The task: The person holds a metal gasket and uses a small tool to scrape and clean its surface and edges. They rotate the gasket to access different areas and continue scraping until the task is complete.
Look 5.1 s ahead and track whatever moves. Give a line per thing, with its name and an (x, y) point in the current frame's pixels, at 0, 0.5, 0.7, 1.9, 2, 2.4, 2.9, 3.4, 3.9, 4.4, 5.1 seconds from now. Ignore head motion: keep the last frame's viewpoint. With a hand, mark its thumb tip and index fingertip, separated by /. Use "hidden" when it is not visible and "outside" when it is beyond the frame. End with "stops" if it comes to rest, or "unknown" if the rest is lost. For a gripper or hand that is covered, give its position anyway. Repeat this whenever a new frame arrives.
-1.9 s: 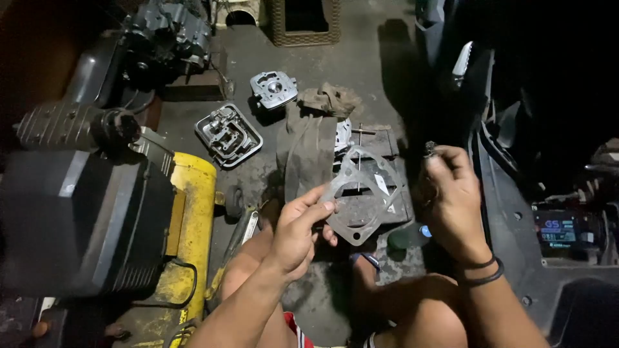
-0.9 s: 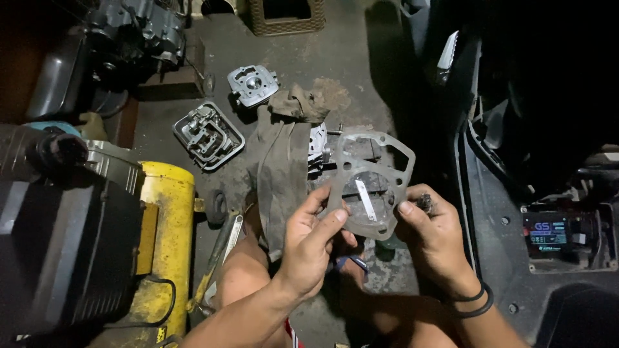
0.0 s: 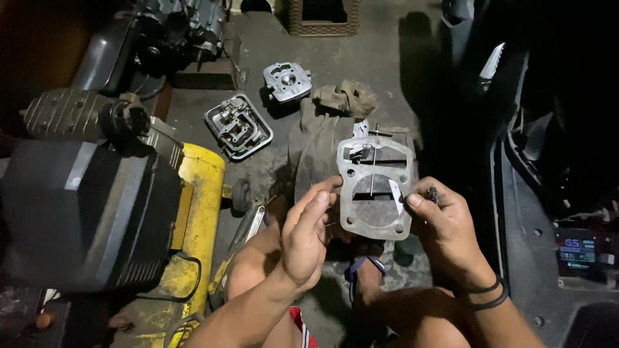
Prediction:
gray metal gasket: (375, 188) (374, 187) (379, 185) (386, 182) (387, 181) (380, 182) (382, 206) (378, 221) (383, 222) (387, 219) (387, 218)
small dark scraping tool: (430, 195) (429, 196) (436, 198) (442, 194) (440, 194) (443, 195) (452, 184) (448, 196) (445, 190) (450, 188) (454, 187)
left hand: (321, 197)/(344, 180) (322, 197)/(341, 182) (326, 198)/(347, 183) (347, 215)/(348, 176) (353, 216)/(350, 170) (354, 212)/(343, 168) (342, 201)/(347, 182) (332, 191)/(347, 189) (335, 196)/(349, 189) (343, 200)/(357, 187) (344, 203)/(357, 187)
right hand: (413, 201)/(408, 203) (413, 200)/(409, 203) (417, 201)/(413, 203) (420, 191)/(418, 197) (420, 190)/(417, 197) (420, 193)/(416, 190) (432, 185)/(429, 171) (422, 197)/(418, 194) (421, 190)/(416, 193) (428, 191)/(422, 192) (433, 187)/(425, 186)

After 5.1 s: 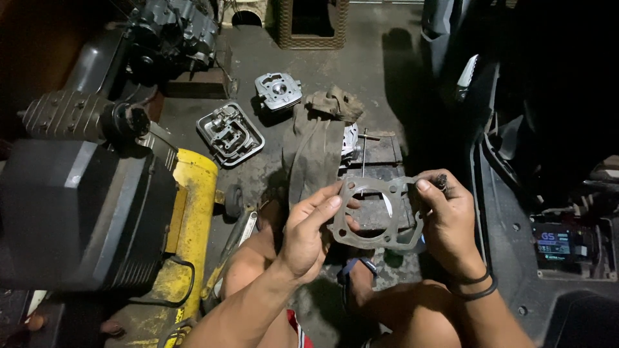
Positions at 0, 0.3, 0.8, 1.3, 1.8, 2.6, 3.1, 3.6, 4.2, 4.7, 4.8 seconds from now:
small dark scraping tool: (440, 182) (440, 181) (436, 178) (387, 197) (378, 191) (369, 203) (373, 204) (373, 207) (373, 207) (367, 210) (376, 200)
left hand: (337, 198)/(349, 184) (337, 198)/(349, 183) (338, 200)/(346, 181) (348, 207)/(353, 189) (355, 209)/(361, 199) (350, 214)/(358, 197) (358, 221)/(369, 205) stops
right hand: (420, 182)/(413, 182) (418, 180)/(413, 182) (418, 192)/(438, 152) (385, 202)/(395, 187) (382, 193)/(388, 191) (377, 207)/(380, 201) (382, 207)/(382, 201) (381, 210)/(382, 203) (379, 209)/(382, 200) (371, 216)/(376, 205) (381, 202)/(386, 194)

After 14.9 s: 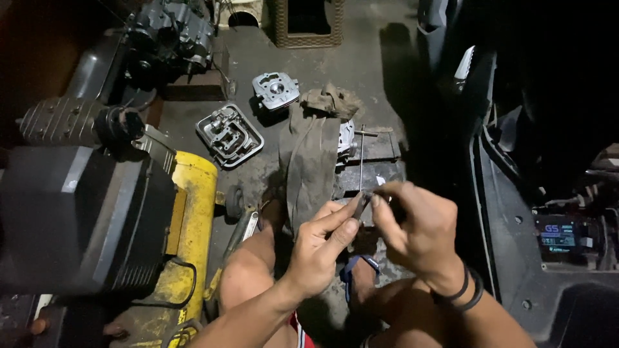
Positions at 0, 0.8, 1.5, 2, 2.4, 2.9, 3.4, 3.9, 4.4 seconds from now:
gray metal gasket: (366, 209) (364, 212) (355, 219) (359, 221) (366, 233) (369, 234) (358, 227) (353, 232) (352, 231)
small dark scraping tool: (370, 196) (367, 195) (360, 203) (369, 194) (375, 193) (385, 184) (362, 199) (352, 212) (351, 212)
left hand: (353, 227)/(364, 203) (354, 232)/(365, 199) (345, 247)/(371, 201) (345, 228)/(365, 203) (336, 219)/(345, 189) (347, 231)/(365, 195) (349, 229)/(366, 196) (347, 232)/(367, 203) (343, 230)/(363, 198)
right hand: (378, 200)/(381, 190) (374, 198)/(379, 189) (366, 209)/(369, 196) (376, 197)/(380, 190) (384, 197)/(384, 190) (390, 189)/(392, 183) (369, 201)/(371, 191) (359, 215)/(363, 201) (358, 215)/(360, 205)

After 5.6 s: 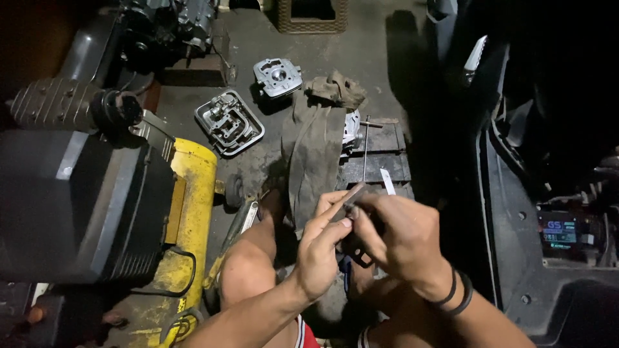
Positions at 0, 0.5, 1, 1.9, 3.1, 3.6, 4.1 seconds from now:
small dark scraping tool: (351, 208) (354, 203) (359, 199) (352, 206) (365, 191) (357, 201) (415, 168)
left hand: (345, 227)/(363, 193) (344, 226)/(363, 192) (345, 227)/(362, 193) (344, 229)/(364, 199) (344, 227)/(363, 193) (344, 224)/(364, 195) (330, 212)/(349, 180)
right hand: (355, 211)/(358, 200) (360, 207)/(361, 195) (364, 206)/(367, 192) (359, 212)/(358, 198) (371, 194)/(373, 185) (361, 204)/(361, 193) (421, 174)/(420, 168)

